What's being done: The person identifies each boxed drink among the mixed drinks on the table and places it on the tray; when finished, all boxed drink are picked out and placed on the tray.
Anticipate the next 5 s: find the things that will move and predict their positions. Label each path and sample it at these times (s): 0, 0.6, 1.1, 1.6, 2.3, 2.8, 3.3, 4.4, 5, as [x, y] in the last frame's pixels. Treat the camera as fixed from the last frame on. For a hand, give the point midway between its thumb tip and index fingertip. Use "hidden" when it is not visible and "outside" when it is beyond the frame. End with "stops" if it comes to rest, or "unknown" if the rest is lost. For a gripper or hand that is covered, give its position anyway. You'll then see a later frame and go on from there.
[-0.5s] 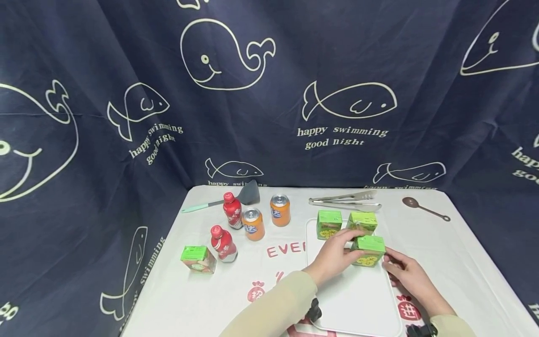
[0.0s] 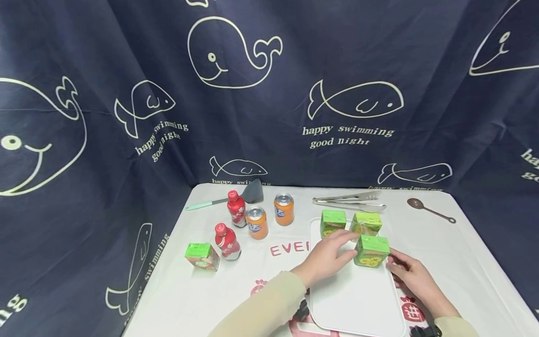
green juice box with peach picture: [202, 256] [202, 256] [202, 256] [202, 256] [204, 256] [203, 257] [202, 259] [210, 264] [233, 263]
left hand: [364, 244] [319, 249] [263, 260] [206, 256] [200, 247] [200, 250] [199, 255] [208, 261] [231, 259]

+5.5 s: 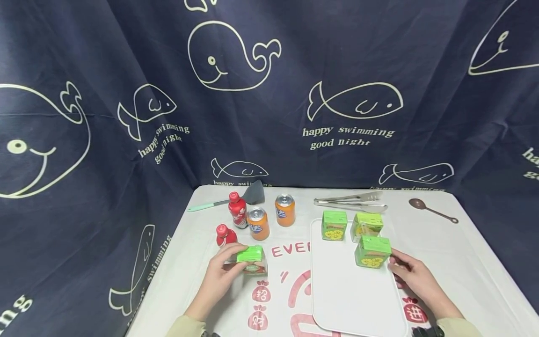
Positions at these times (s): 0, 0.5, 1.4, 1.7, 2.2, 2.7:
green juice box with peach picture: [252, 260] [272, 253] [312, 245] [326, 247] [338, 251] [342, 251]
left hand: [253, 256] [273, 247] [315, 239] [330, 242] [344, 246] [348, 246]

